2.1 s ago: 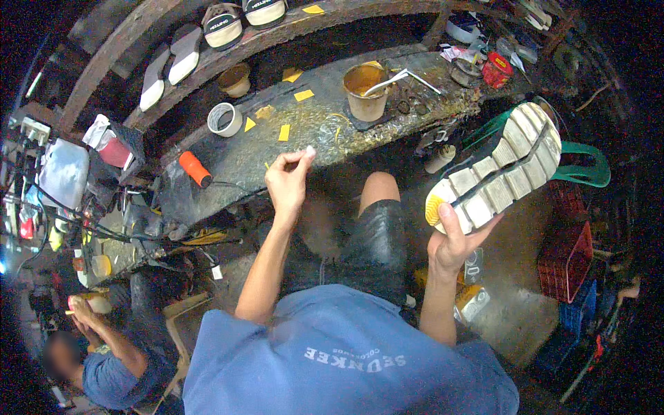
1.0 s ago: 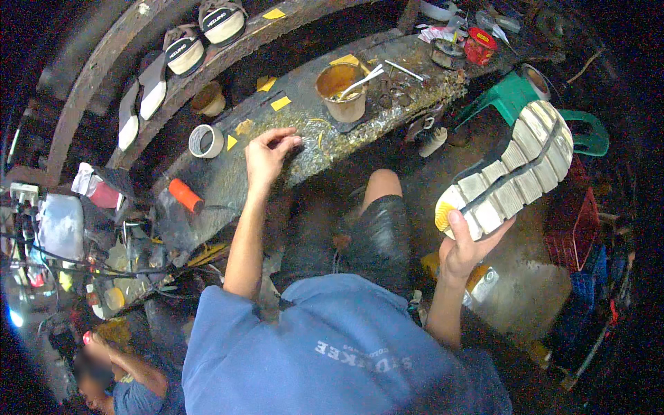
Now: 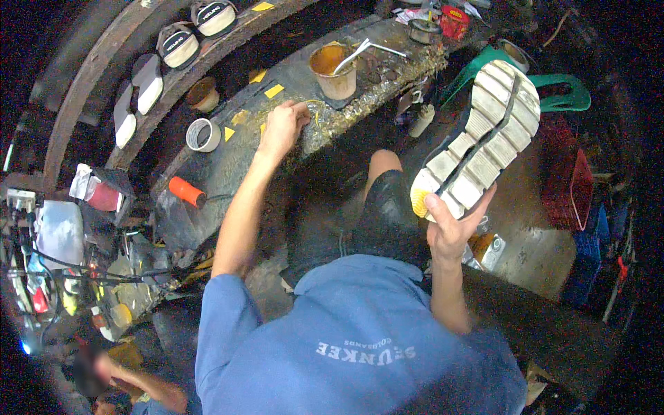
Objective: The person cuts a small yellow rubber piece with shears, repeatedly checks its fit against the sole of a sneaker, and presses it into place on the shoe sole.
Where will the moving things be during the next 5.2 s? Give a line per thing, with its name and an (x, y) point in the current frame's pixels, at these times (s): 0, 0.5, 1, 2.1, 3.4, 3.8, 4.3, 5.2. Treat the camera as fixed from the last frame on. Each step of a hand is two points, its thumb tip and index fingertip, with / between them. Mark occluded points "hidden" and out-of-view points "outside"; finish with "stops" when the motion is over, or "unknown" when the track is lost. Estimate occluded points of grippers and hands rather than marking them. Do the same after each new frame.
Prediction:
black sneaker with white sole: (480, 142) (481, 144) (483, 147) (481, 153) (490, 154) (494, 152) (495, 151) (508, 142)
small ribbed yellow rubber piece: (419, 202) (425, 195) (425, 197) (427, 204) (433, 199) (438, 191) (438, 194) (453, 182)
left hand: (306, 119)/(305, 114) (303, 159)/(302, 161) (391, 141)/(384, 138) (350, 66)/(349, 68) (384, 47)/(381, 42) (366, 78)/(361, 76) (397, 42)/(389, 39) (399, 36)/(394, 31)
right hand: (428, 198)/(484, 166) (436, 189)/(481, 165) (437, 191)/(480, 170) (437, 203)/(481, 181) (443, 195)/(488, 184) (450, 186)/(488, 172) (449, 190)/(492, 174) (464, 176)/(504, 157)

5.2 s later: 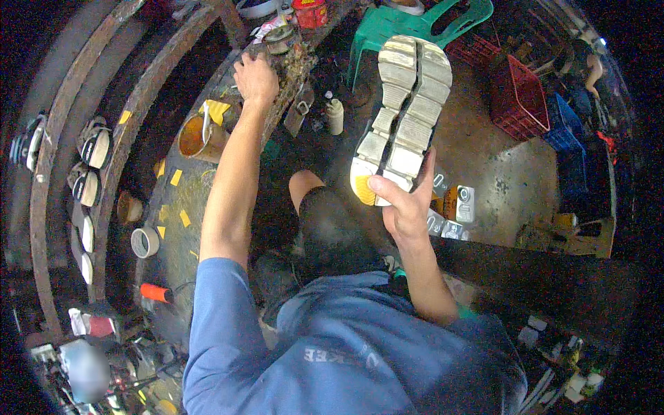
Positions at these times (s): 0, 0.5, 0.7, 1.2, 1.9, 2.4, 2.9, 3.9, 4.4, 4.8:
black sneaker with white sole: (404, 119) (372, 113) (365, 108) (348, 105) (334, 146) (280, 160) (270, 170) (252, 188) stops
small ribbed yellow rubber piece: (364, 189) (337, 191) (347, 197) (347, 188) (383, 213) (368, 211) (364, 224) (329, 225) (323, 229) (334, 236)
left hand: (268, 63)/(262, 60) (338, 205)/(322, 186) (340, 200)/(326, 186) (339, 191)/(317, 178) (384, 215)/(296, 161) (366, 220)/(244, 202) (372, 235)/(232, 222) (310, 246)/(231, 222) (308, 246)/(229, 222) (302, 258)/(251, 209)
right hand: (371, 180)/(408, 134) (347, 187)/(381, 127) (361, 188)/(377, 122) (368, 180)/(366, 115) (383, 180)/(351, 128) (371, 241)/(373, 195) (375, 240)/(373, 217) (357, 254)/(356, 210) (352, 240)/(348, 214) (361, 236)/(354, 217)

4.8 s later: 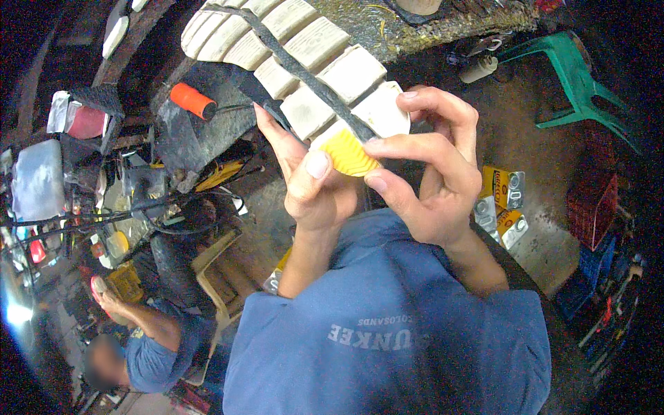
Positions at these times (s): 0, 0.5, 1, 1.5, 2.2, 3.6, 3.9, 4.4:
small ribbed yellow rubber piece: (349, 154) (350, 169) (358, 173) (349, 168) (348, 150) (337, 167) stops
left hand: (304, 155)/(291, 91) (342, 180)/(254, 101) (361, 182)/(255, 98) (359, 179)/(252, 99) (350, 162)/(256, 92) (343, 172)/(245, 89) (348, 178)/(245, 90) (353, 186)/(244, 90)
right hand: (375, 170)/(375, 144) (377, 184)/(376, 165) (384, 187)/(378, 182) (374, 185)/(364, 172) (379, 165)/(364, 139) (364, 182)/(350, 145) (364, 184)/(352, 147) (362, 187)/(351, 152)

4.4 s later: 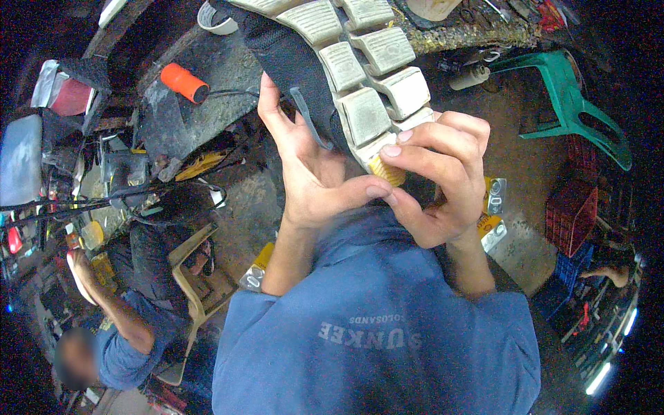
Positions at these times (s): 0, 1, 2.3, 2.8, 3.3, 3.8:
black sneaker with white sole: (337, 57) (280, 73) (280, 61) (271, 76) (254, 106) (243, 143)
small ribbed yellow rubber piece: (387, 171) (416, 70) (352, 14) stops
silver pen: (494, 8) (494, 8) (494, 8) outside (526, 158) (461, 201)
left hand: (392, 187)/(262, 73) (361, 195)/(273, 85) (351, 203)/(302, 70) (314, 166)/(288, 95) (382, 181)/(274, 40) (370, 179)/(285, 52)
right hand: (387, 187)/(390, 153) (406, 93)/(422, 60) (497, 14)/(501, 12) (516, 4)/(520, 3) (519, 156)/(507, 141) (398, 186)/(425, 153)

